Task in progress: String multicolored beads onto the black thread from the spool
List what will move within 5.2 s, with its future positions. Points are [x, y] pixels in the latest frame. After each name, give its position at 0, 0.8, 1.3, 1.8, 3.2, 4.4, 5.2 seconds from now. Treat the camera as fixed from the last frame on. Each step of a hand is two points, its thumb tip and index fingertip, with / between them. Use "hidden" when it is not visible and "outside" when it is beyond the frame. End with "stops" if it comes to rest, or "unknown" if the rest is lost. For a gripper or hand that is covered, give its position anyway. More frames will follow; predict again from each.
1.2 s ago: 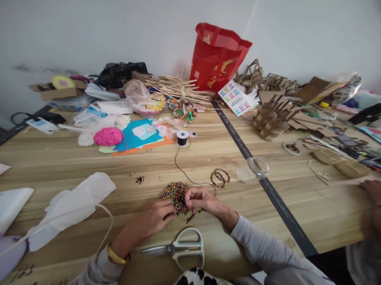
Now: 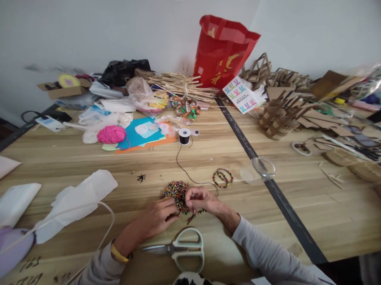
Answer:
left hand: [177, 214]/[177, 218] [176, 213]/[178, 216] [177, 212]/[178, 216] [176, 213]/[178, 216] [176, 212]/[177, 216] [166, 207]/[168, 212] [168, 205]/[169, 211]

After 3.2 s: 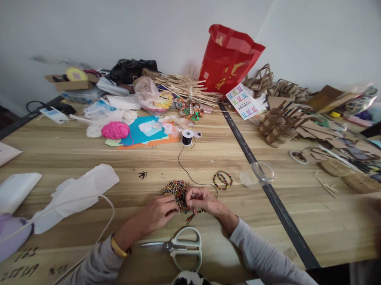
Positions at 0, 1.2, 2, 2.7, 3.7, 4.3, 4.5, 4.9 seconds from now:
black thread strung with multicolored beads: [217, 195] [216, 194] [216, 194] [214, 199] stops
left hand: [177, 210]/[178, 214] [166, 205]/[168, 210] [169, 203]/[169, 209] [172, 206]/[175, 205] [175, 208]/[175, 206] [175, 208]/[176, 208] [175, 208]/[176, 209] [173, 209]/[175, 211]
right hand: [186, 204]/[189, 205] [186, 204]/[189, 204] [186, 204]/[189, 204] [182, 206]/[185, 207] [181, 208]/[183, 210] stops

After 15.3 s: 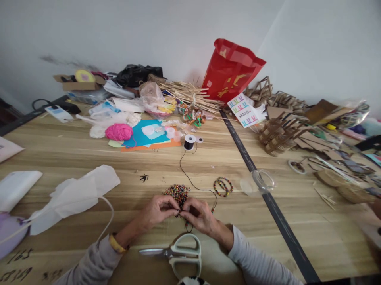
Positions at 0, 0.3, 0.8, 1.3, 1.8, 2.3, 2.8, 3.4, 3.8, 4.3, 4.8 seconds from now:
black thread strung with multicolored beads: [214, 207] [214, 208] [214, 208] [216, 206] [216, 205] [217, 206] [215, 208] [215, 206] [215, 207] [214, 193] [214, 195]
left hand: [178, 213]/[177, 211] [177, 213]/[178, 211] [178, 214]/[179, 213] [178, 211]/[176, 210] [179, 208]/[177, 208] [182, 211]/[175, 211] [180, 207]/[176, 210] [178, 204]/[176, 207] [177, 205]/[175, 208] [178, 202]/[176, 207] [180, 209]/[177, 215]
right hand: [181, 214]/[184, 214] [181, 214]/[185, 215] [180, 215]/[185, 216] [181, 214]/[185, 210] [179, 208]/[180, 209] [188, 207]/[177, 202] [185, 210]/[177, 195] [178, 207]/[179, 208] [176, 210]/[179, 214] [191, 214]/[194, 214] [198, 218]/[195, 221]

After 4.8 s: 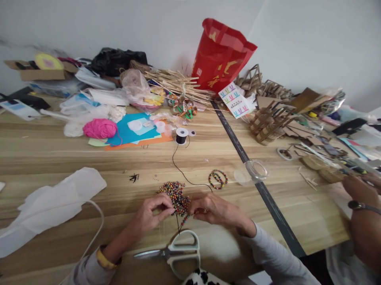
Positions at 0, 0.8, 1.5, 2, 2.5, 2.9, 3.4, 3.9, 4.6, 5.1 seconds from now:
black thread strung with multicolored beads: [210, 190] [213, 204] [214, 200] [213, 194] [218, 206] [219, 205] [221, 205] stops
left hand: [175, 209]/[171, 215] [172, 213]/[171, 219] [169, 214]/[168, 219] [173, 214]/[170, 221] [171, 208]/[170, 214] [172, 206]/[170, 211] [170, 206]/[172, 206] [172, 208]/[172, 206] stops
right hand: [195, 215]/[191, 218] [182, 227]/[180, 228] [188, 222]/[187, 223] [199, 218]/[197, 213] [171, 214]/[174, 213] [175, 209]/[173, 211] [179, 208]/[177, 211] stops

